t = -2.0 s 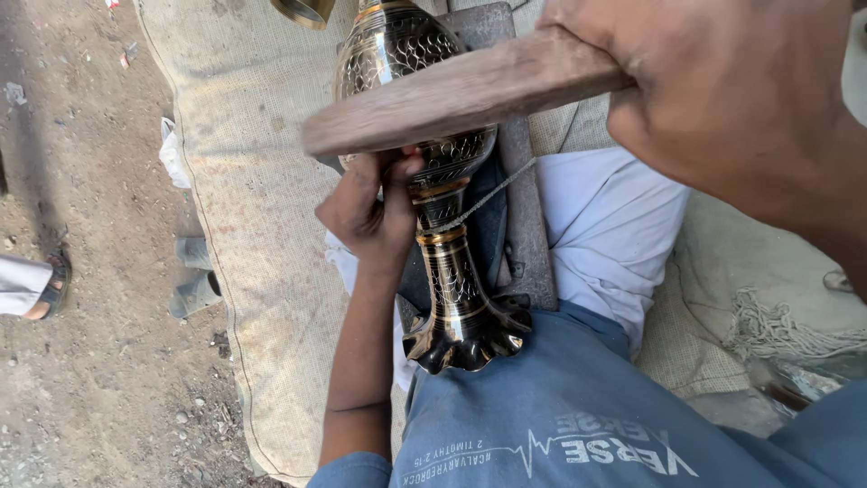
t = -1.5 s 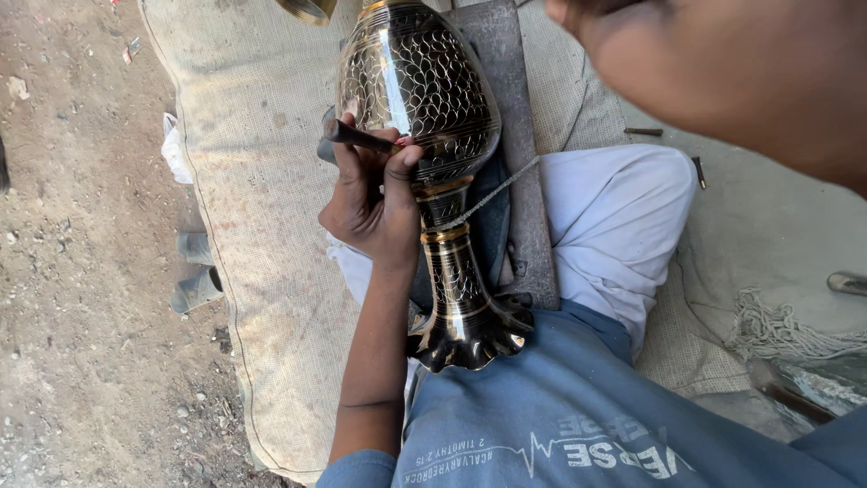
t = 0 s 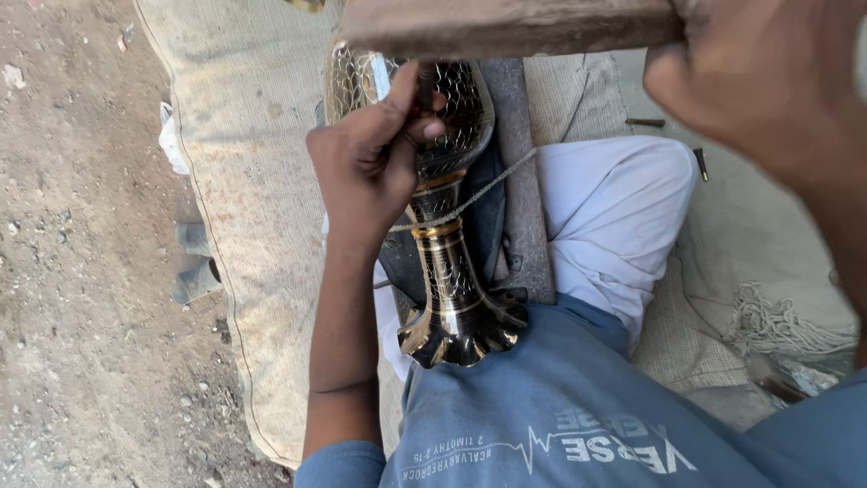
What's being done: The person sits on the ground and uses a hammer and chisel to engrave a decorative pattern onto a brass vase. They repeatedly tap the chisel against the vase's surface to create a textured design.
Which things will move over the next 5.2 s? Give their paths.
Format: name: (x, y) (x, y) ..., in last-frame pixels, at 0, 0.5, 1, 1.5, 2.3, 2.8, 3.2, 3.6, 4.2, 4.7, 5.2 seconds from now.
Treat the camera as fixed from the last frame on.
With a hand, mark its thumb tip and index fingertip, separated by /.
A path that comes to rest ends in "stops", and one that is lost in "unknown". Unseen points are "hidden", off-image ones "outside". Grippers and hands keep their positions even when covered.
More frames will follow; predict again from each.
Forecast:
wooden mallet stick: (569, 22) (576, 73) (692, 68) (586, 35) (547, 135) (576, 118) (586, 62) (601, 81) (646, 170) (654, 130) (596, 92)
metal engraving chisel: (425, 87) (467, 80) (488, 99) (430, 90) (511, 106) (489, 111) (439, 103) (462, 88) (512, 130) (511, 124) (461, 92)
left hand: (424, 111)/(426, 61) (447, 116)/(462, 102) (431, 120)/(491, 79) (417, 112)/(438, 80) (476, 139)/(501, 116) (452, 129)/(493, 112) (424, 126)/(448, 80) (440, 115)/(470, 95) (450, 143)/(489, 137) (447, 130)/(485, 140) (443, 113)/(468, 110)
right hand: (692, 27)/(693, 18) (594, 123)/(598, 103) (592, 119)/(626, 81) (668, 57)/(638, 29) (585, 171)/(578, 129) (601, 139)/(612, 115) (647, 90)/(650, 61) (634, 119)/(632, 87) (599, 170)/(618, 167) (574, 165)/(600, 135) (614, 126)/(622, 87)

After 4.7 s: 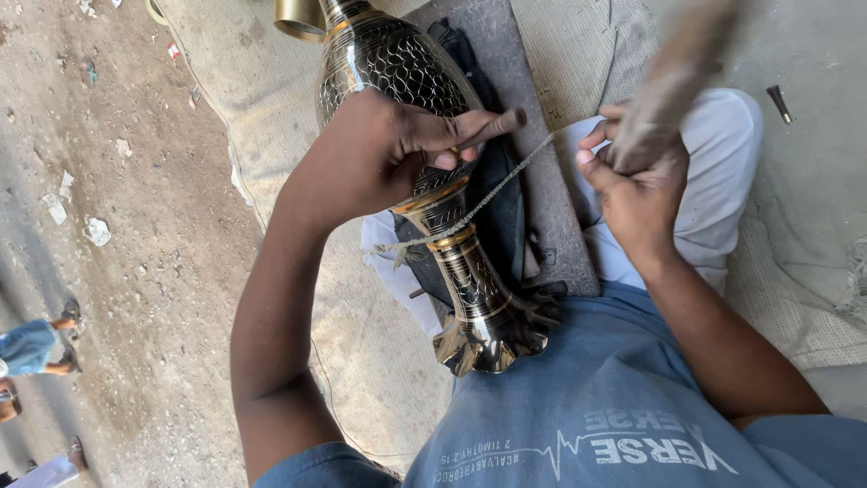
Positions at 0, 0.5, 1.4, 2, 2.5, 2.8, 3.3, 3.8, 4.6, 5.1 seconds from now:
wooden mallet stick: (667, 98) (578, 77) outside (560, 234) (535, 300) (566, 239) (556, 95) (545, 75) (626, 33) (563, 90)
metal engraving chisel: (488, 131) (432, 110) (341, 140) (387, 242) (406, 266) (369, 229) (370, 109) (427, 83) (451, 99) (444, 106)
left hand: (426, 149)/(462, 153) (420, 133)/(441, 127) (380, 148)/(321, 131) (412, 256)/(386, 223) (425, 274)/(405, 237) (391, 245)/(368, 211) (413, 148)/(368, 94) (438, 128)/(418, 60) (428, 148)/(450, 82) (428, 133)/(451, 90)
right hand: (581, 152)/(605, 115) (607, 108)/(603, 68) (528, 9)/outside (575, 292)/(554, 235) (563, 311)/(529, 290) (574, 281)/(544, 240) (546, 170)/(562, 128) (599, 109)/(568, 59) (598, 74)/(611, 27) (589, 125)/(595, 104)

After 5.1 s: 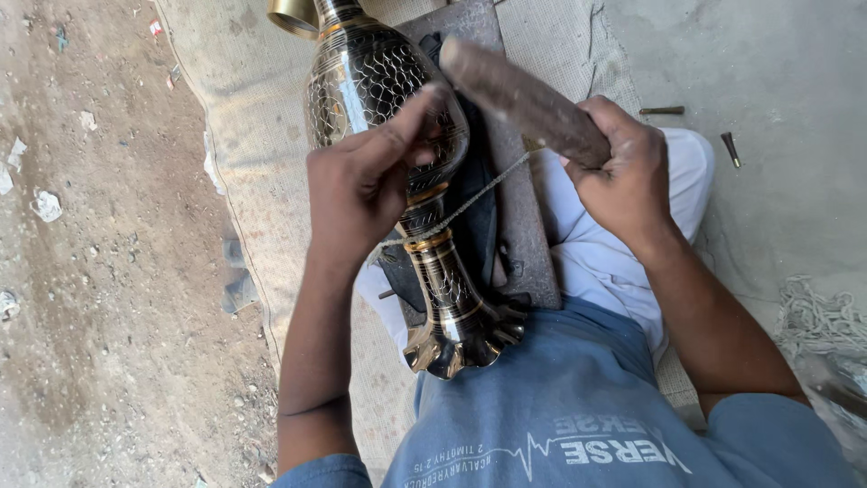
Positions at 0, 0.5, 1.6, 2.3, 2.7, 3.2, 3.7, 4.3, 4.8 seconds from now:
wooden mallet stick: (542, 111) (616, 39) (578, 99) (551, 106) (548, 121) (531, 128) (590, 53) (557, 51) (553, 107)
metal engraving chisel: (431, 111) (410, 116) (439, 139) (386, 143) (298, 113) (440, 98) (425, 99) (373, 101) (456, 121)
left hand: (414, 135)/(439, 97) (399, 142)/(411, 101) (395, 166)/(433, 127) (393, 157)/(384, 132) (341, 136)/(294, 87) (425, 139)/(448, 88) (410, 133)/(428, 96) (403, 125)/(378, 80) (417, 142)/(445, 138)
right hand: (563, 146)/(570, 127) (579, 84)/(578, 34) (604, 114)/(604, 100) (628, 131)/(597, 97) (531, 184)/(557, 149) (551, 170)/(565, 123) (575, 106)/(585, 70) (616, 87)/(597, 35) (557, 142)/(574, 101)

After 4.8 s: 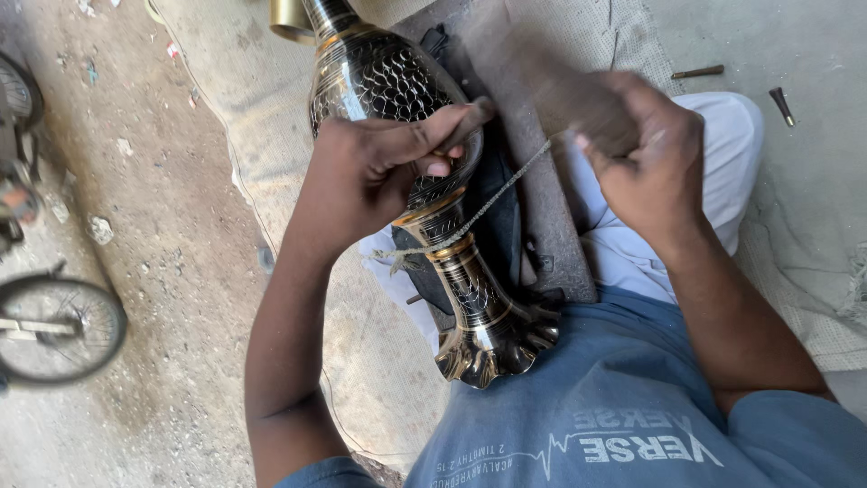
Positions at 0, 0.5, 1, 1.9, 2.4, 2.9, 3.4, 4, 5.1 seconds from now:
wooden mallet stick: (569, 98) (630, 177) (574, 192) (613, 21) (471, 74) (599, 92) (571, 168) (649, 163) (409, 114)
metal engraving chisel: (463, 129) (491, 171) (483, 187) (390, 146) (332, 179) (441, 137) (476, 179) (476, 181) (353, 198)
left hand: (425, 154)/(454, 148) (454, 194)/(502, 164) (449, 196)/(494, 181) (400, 164)/(394, 137) (375, 177)/(329, 158) (404, 172)/(432, 159) (442, 186)/(466, 184) (437, 199)/(470, 179) (377, 191)/(321, 188)
right hand: (576, 135)/(592, 89) (572, 175)/(595, 160) (570, 176)/(581, 170) (605, 55)/(595, 19) (606, 120)/(571, 83) (570, 148)/(584, 84) (577, 178)/(583, 161) (573, 169)/(597, 148) (522, 87)/(498, 59)

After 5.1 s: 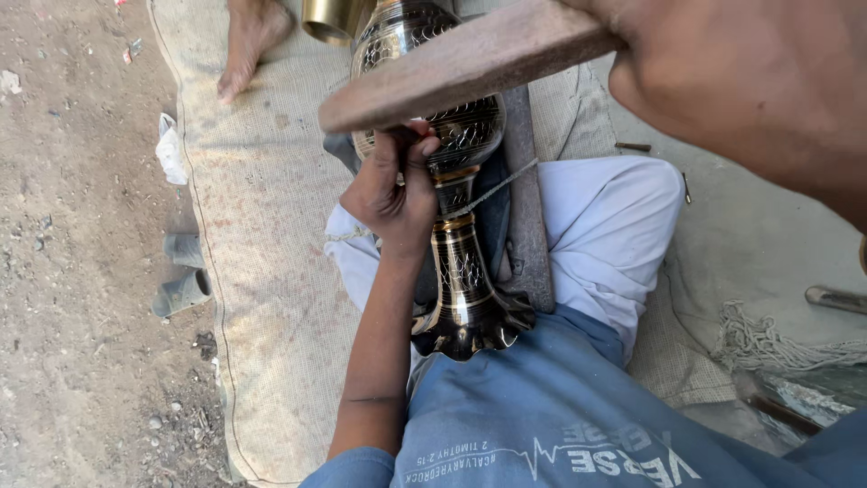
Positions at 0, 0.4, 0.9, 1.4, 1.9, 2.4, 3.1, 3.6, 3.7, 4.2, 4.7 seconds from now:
wooden mallet stick: (508, 52) (556, 124) (501, 312) (513, 307) (486, 311) (595, 222) outside (570, 18) (572, 3) (565, 94) (590, 84)
metal engraving chisel: (401, 136) (326, 175) (389, 271) (385, 286) (387, 271) (377, 98) (420, 106) (455, 100) (453, 87) (512, 79) (523, 91)
left hand: (417, 141)/(386, 110) (374, 179)/(331, 152) (408, 269)/(382, 237) (410, 296)/(390, 256) (414, 281)/(390, 247) (424, 132)/(375, 76) (442, 120)/(408, 73) (461, 108)/(464, 61) (457, 111)/(457, 55) (456, 117)/(507, 77) (469, 127)/(508, 99)
right hand: (619, 45)/(607, 17) (629, 152)/(611, 120) (528, 336)/(516, 301) (529, 323)/(506, 309) (513, 308)/(506, 296) (563, 246)/(561, 231) outside (641, 19)/outside (631, 29)/outside (595, 110)/(594, 83) (595, 111)/(613, 75)

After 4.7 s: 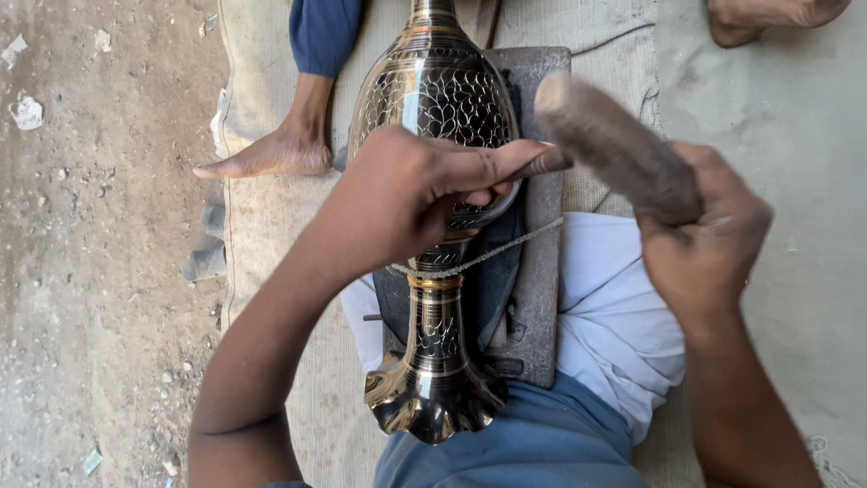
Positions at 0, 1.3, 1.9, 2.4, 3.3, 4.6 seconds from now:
wooden mallet stick: (630, 160) (682, 21) (673, 76) (639, 43) (661, 128) (610, 169)
metal engraving chisel: (535, 165) (420, 136) (484, 118) (431, 133) (447, 124) (525, 123)
left hand: (465, 193)/(514, 173) (428, 160)/(406, 112) (442, 162)/(485, 97) (414, 174)/(414, 110) (443, 160)/(439, 107) (485, 162)/(533, 134)
right hand: (630, 191)/(661, 156) (634, 66)/(631, 51) (630, 161)/(644, 101) (694, 103)/(652, 46) (684, 125)/(649, 83) (635, 189)/(639, 158)

